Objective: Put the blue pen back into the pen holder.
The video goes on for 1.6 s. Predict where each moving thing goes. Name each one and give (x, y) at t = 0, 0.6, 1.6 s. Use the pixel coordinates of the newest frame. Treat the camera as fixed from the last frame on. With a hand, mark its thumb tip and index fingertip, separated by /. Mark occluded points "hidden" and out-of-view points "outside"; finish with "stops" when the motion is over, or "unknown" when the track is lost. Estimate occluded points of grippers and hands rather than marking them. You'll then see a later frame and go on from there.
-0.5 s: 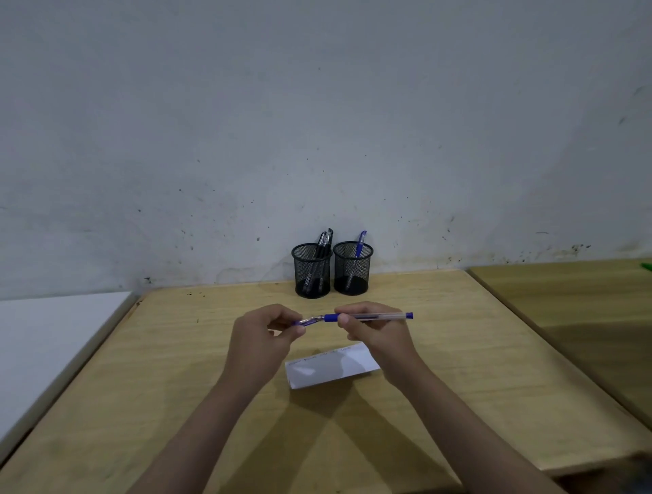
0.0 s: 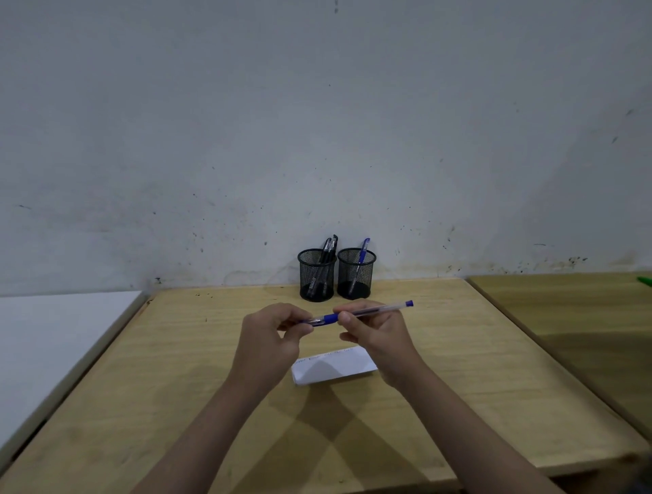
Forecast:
blue pen: (361, 313) (349, 316) (366, 253)
clear and blue pen cap: (315, 322) (317, 321) (373, 237)
left hand: (308, 327)/(314, 320) (318, 322)/(320, 318) (356, 263)/(349, 262)
right hand: (337, 315)/(334, 311) (330, 325)/(339, 312) (370, 244)/(372, 229)

